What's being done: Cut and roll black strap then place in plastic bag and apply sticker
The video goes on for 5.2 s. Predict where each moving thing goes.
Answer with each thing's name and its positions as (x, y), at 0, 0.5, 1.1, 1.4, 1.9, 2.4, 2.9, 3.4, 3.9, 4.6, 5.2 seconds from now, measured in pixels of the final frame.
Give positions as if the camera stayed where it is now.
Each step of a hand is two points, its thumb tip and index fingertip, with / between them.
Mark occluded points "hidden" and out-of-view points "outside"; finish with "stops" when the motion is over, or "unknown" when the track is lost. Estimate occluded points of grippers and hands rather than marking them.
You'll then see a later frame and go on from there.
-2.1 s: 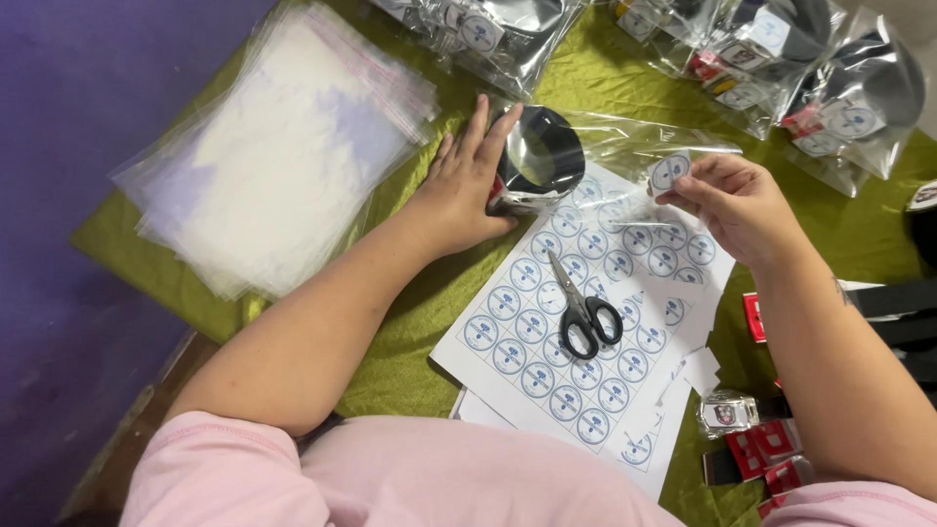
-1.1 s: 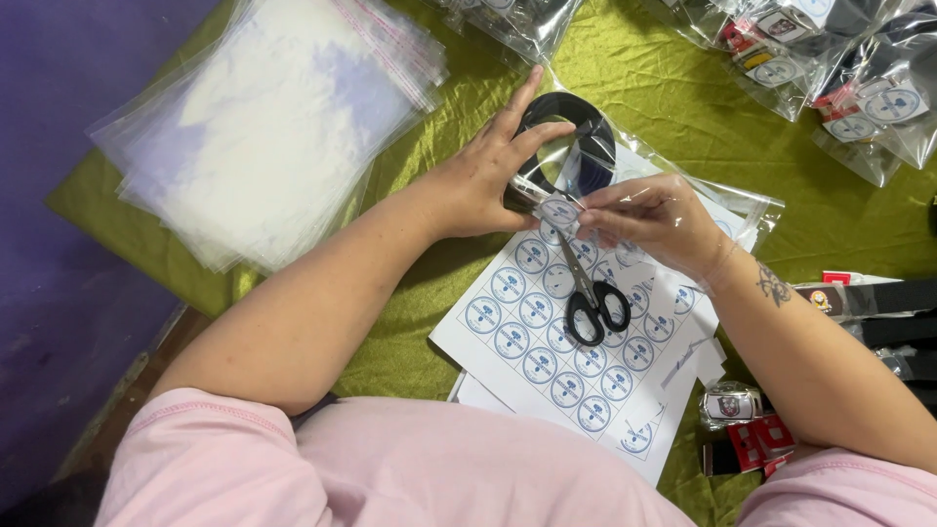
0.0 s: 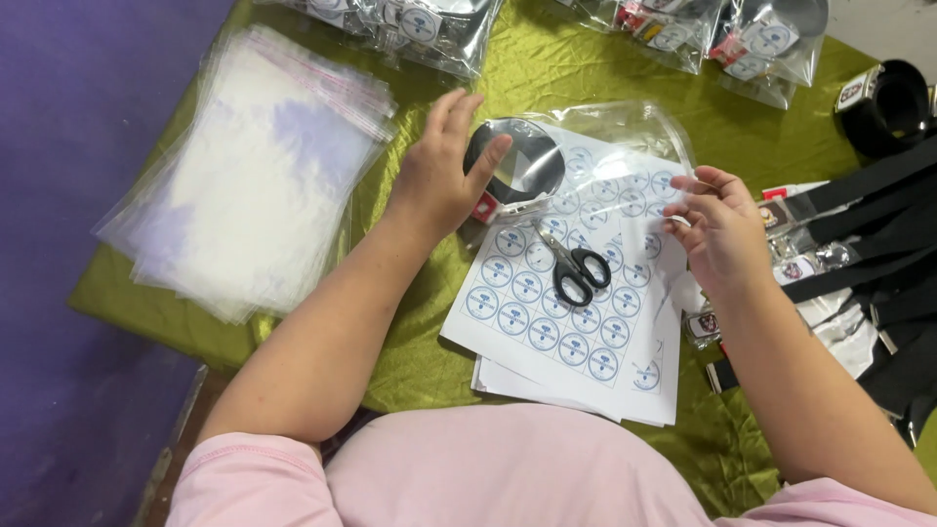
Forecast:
rolled black belt in clear plastic bag: (517, 164) (522, 242) (539, 208) (566, 183) (553, 188) (553, 184) (556, 184) (562, 202) (540, 154) (563, 180) (588, 17)
left hand: (506, 140)/(480, 98) (494, 153)/(477, 161) (499, 142)/(494, 151) (510, 148)/(511, 144) (510, 142)/(502, 146) (502, 128)/(494, 149) (496, 135)/(477, 164) (503, 136)/(522, 136) (504, 127)/(527, 116) (503, 142)/(527, 141) (549, 216)/(555, 166)
right hand: (685, 201)/(701, 176) (614, 193)/(603, 198) (640, 177)/(636, 179) (668, 178)/(667, 175) (647, 171)/(646, 164) (659, 170)/(675, 160) (622, 201)/(630, 174) (634, 175)/(635, 191) (620, 182)/(605, 191) (591, 191)/(577, 182) (619, 38)/(619, 32)

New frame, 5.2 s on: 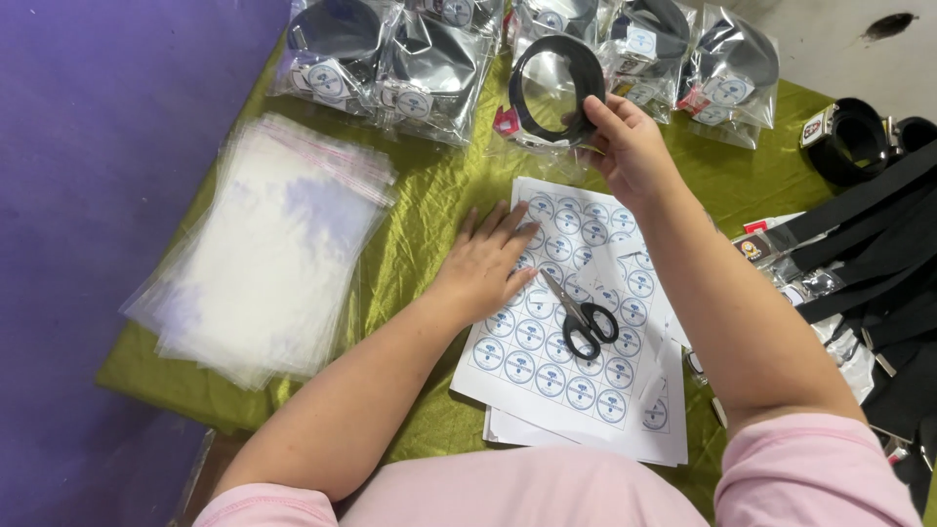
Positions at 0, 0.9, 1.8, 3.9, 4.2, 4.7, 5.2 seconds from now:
rolled black belt in clear plastic bag: (555, 91) (512, 106) (493, 121) stops
round blue and white logo sticker: hidden (511, 144) (490, 163) stops
black webbing belt with silver crest buckle: (820, 306) (820, 306) (820, 306) (621, 252) (642, 265) (654, 246) (657, 243)
left hand: (537, 271)/(539, 222) (533, 271)/(533, 223) (550, 282)/(542, 227) (578, 239)/(584, 239) (613, 266)/(615, 227) (538, 279)/(589, 216) (544, 266)/(590, 201)
right hand: (586, 106)/(587, 99) (548, 126)/(562, 95) (578, 227)/(591, 196) (878, 220)/(910, 166) (624, 292)/(618, 263) (641, 273)/(633, 232) (641, 274)/(634, 223)

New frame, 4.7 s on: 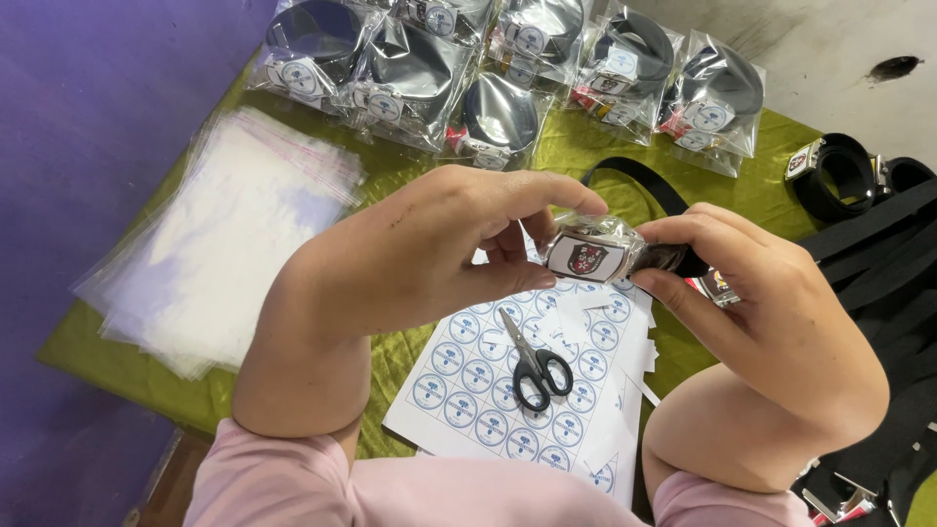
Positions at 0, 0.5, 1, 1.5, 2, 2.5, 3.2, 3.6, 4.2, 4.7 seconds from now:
black webbing belt with silver crest buckle: (662, 256) (665, 258) (661, 265) (657, 260) (646, 271) (614, 297) (598, 270) (598, 263) (597, 259) (606, 304)
left hand: (542, 277)/(597, 215) (549, 264)/(599, 201) (558, 290)/(608, 215) (564, 266)/(553, 251) (549, 252)/(530, 243) (611, 298)/(592, 294) (548, 263)/(521, 272) (547, 251)/(502, 271) (544, 249)/(509, 272) (601, 318)/(585, 301)
right hand: (647, 281)/(641, 240) (647, 283)/(643, 231) (642, 287)/(639, 253) (643, 280)/(639, 259) (658, 286)/(663, 283) (643, 314)/(655, 320) (686, 276)/(665, 276) (668, 305)/(652, 254) (666, 285)/(638, 260) (602, 341)/(602, 292)

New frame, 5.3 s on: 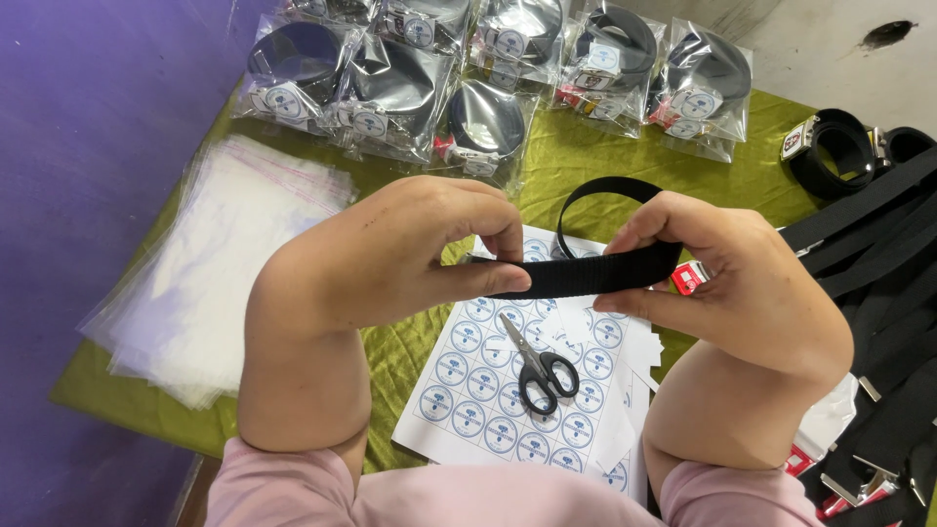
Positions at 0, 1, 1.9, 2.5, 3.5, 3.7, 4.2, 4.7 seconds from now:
black webbing belt with silver crest buckle: (589, 275) (591, 267) (591, 275) (603, 282) (586, 261) (583, 253) (536, 246) (537, 233)
left hand: (518, 283)/(506, 277) (500, 278)/(496, 261) (521, 273)/(511, 270) (564, 294)/(547, 285) (504, 257)/(489, 257) (510, 246)/(484, 262) (551, 205)/(546, 236) (546, 195)/(543, 213)
right hand: (605, 305)/(619, 260) (647, 291)/(659, 249) (610, 305)/(619, 261) (586, 318)/(593, 263) (621, 292)/(635, 250) (613, 288)/(629, 248) (568, 221)/(568, 211) (598, 206)/(620, 221)

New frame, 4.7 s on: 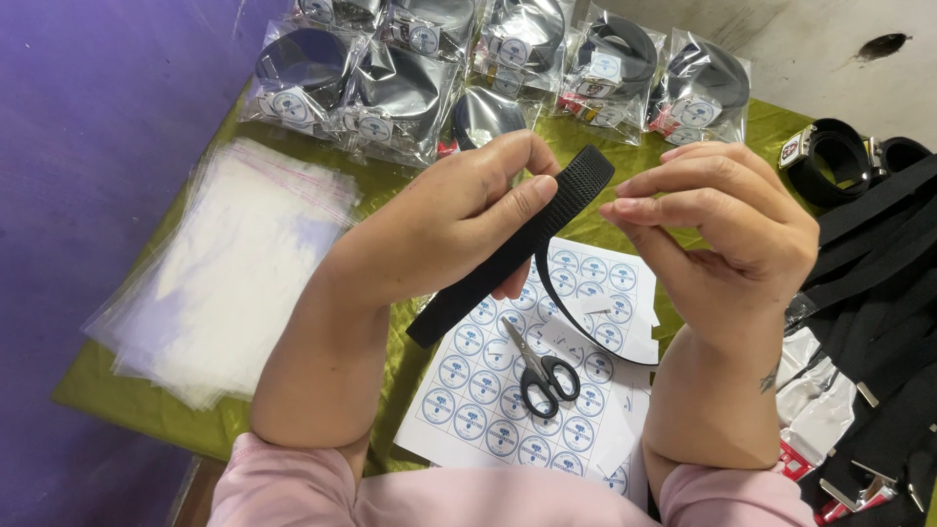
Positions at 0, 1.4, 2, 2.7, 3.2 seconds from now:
black webbing belt with silver crest buckle: (542, 227) (603, 200) (604, 200) (627, 220) (629, 218)
black-handled scissors: (539, 372) (549, 366) (615, 382) (645, 295) (645, 293)
left hand: (552, 190)/(547, 208) (595, 220)/(569, 212) (594, 216)/(568, 206) (609, 256)/(586, 239) (610, 257)/(588, 236)
right hand: (601, 202)/(623, 216) (549, 383)/(571, 371) (620, 411)/(624, 377) (601, 311)/(669, 292) (608, 302)/(656, 302)

